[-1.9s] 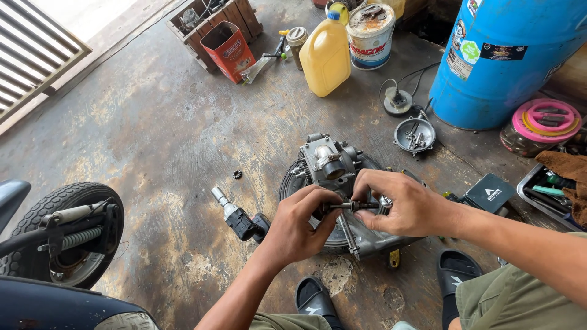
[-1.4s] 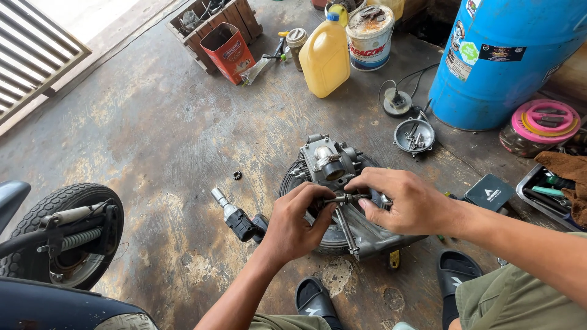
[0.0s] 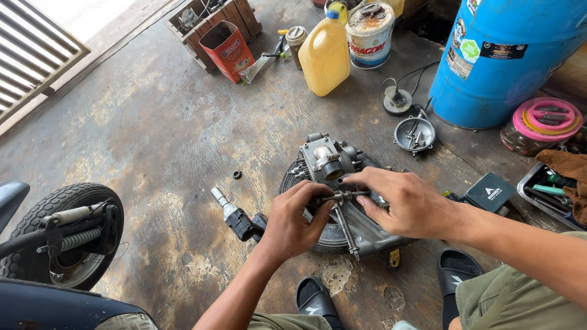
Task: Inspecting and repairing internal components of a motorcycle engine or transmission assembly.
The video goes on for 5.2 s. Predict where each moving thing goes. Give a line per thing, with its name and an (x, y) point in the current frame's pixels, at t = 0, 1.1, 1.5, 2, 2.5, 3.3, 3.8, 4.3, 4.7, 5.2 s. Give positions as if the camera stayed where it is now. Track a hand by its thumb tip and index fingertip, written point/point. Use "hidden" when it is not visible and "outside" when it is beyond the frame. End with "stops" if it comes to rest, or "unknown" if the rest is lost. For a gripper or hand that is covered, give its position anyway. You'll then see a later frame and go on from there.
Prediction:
right hand: (363, 195)/(346, 186) (363, 199)/(349, 187) (360, 196)/(346, 190) (359, 205)/(353, 192) (357, 205)/(353, 197) (363, 213)/(359, 194) (360, 216)/(355, 192) (361, 217)/(357, 192) (361, 199)/(356, 196) (361, 198)/(356, 195)

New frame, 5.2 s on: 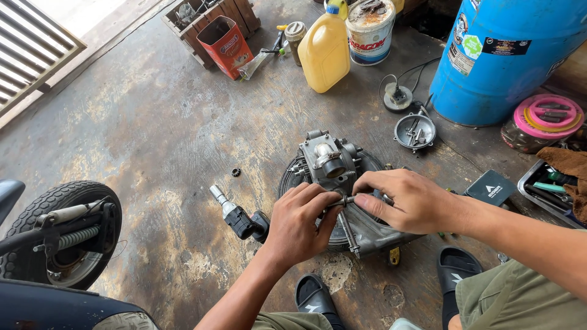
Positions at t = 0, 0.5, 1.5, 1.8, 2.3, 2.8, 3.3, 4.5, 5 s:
right hand: (363, 196)/(357, 193) (359, 199)/(367, 193) (362, 196)/(362, 198) (365, 209)/(362, 192) (361, 201)/(361, 193) (360, 203)/(354, 189) (361, 203)/(359, 190) (363, 202)/(361, 195) (364, 193)/(354, 192)

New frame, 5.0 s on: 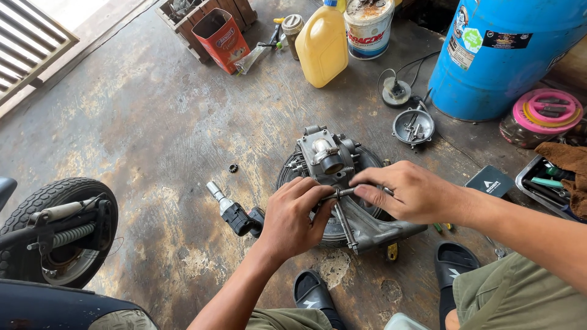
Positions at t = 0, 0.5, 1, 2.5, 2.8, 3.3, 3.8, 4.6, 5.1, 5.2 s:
long steel bolt with sleeve and washer: (338, 193) (338, 194) (339, 195) (337, 194) (338, 194) (338, 194) (344, 194) (354, 195) stops
silver combination wrench: (388, 192) (387, 192) (389, 192) (391, 188) (391, 189) (392, 188) (413, 143) (425, 200) (432, 232) (432, 232)
small steel nut: hidden hidden hidden hidden hidden hidden (371, 185) (381, 189) stops
left hand: (332, 198)/(333, 194) (332, 197)/(334, 195) (333, 200)/(334, 195) (333, 198)/(335, 194) (333, 198)/(335, 194) (332, 198)/(335, 194) (339, 198)/(340, 192) (347, 199)/(348, 193) stops
right hand: (363, 189)/(353, 187) (362, 199)/(356, 187) (360, 198)/(353, 185) (362, 192)/(355, 191) (364, 194)/(357, 189) (365, 189)/(358, 190) (410, 153)/(406, 134) (411, 196)/(415, 187) (407, 123)/(406, 121) (394, 116)/(395, 144)

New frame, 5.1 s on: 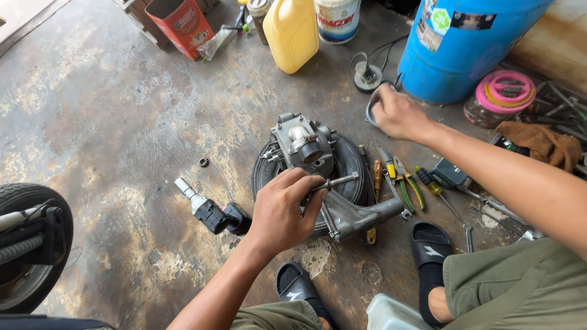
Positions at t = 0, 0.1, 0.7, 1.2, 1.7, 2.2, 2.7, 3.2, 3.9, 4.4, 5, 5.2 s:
long steel bolt with sleeve and washer: (328, 184) (329, 185) (332, 193) (335, 192) (343, 198) (357, 195) (375, 192) (385, 189) (380, 189) (375, 180) (369, 177) (369, 179)
small steel nut: (355, 176) (356, 176) (357, 189) (362, 184) (367, 183) hidden hidden hidden (409, 184) (442, 145) hidden hidden
left hand: (322, 189)/(323, 183) (322, 190)/(323, 185) (324, 198)/(326, 193) (326, 198)/(329, 191) (342, 208)/(351, 187) (350, 202)/(360, 188) (365, 201)/(377, 186) (376, 198)/(388, 183) (372, 195)/(382, 181) (365, 189)/(375, 174) (363, 185)/(367, 171) (364, 188)/(366, 175)
right hand: (376, 105)/(375, 103) (363, 99)/(365, 127) (360, 191)/(358, 191) (364, 191)/(360, 186) (369, 188)/(360, 170) (387, 186)/(376, 189) (406, 185)/(396, 182) (415, 187)/(407, 184) (416, 192)/(406, 180) (441, 152)/(443, 143) (468, 184)/(453, 173) (457, 178)/(451, 166)

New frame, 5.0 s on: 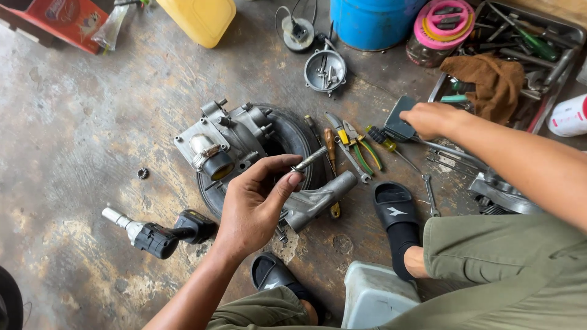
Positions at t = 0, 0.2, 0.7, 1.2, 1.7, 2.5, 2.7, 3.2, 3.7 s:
long steel bolt with sleeve and washer: (302, 165) (304, 166) (304, 163) (307, 160) (308, 161) (331, 188) (331, 192) (333, 196) (335, 180)
left hand: (297, 176)/(299, 158) (299, 179)/(300, 162) (299, 175)/(302, 157) (301, 174)/(303, 154) (302, 175)/(302, 154) (333, 201)/(331, 176) (337, 206)/(329, 185) (338, 212)/(332, 182) (337, 200)/(331, 180)
right hand: (421, 128)/(406, 119) (411, 123)/(404, 111) (403, 125)/(399, 115) (388, 102)/(393, 97) (387, 138)/(390, 133) (360, 186)/(348, 177) (367, 195)/(358, 184) (367, 199)/(359, 187) (358, 167)/(335, 149)

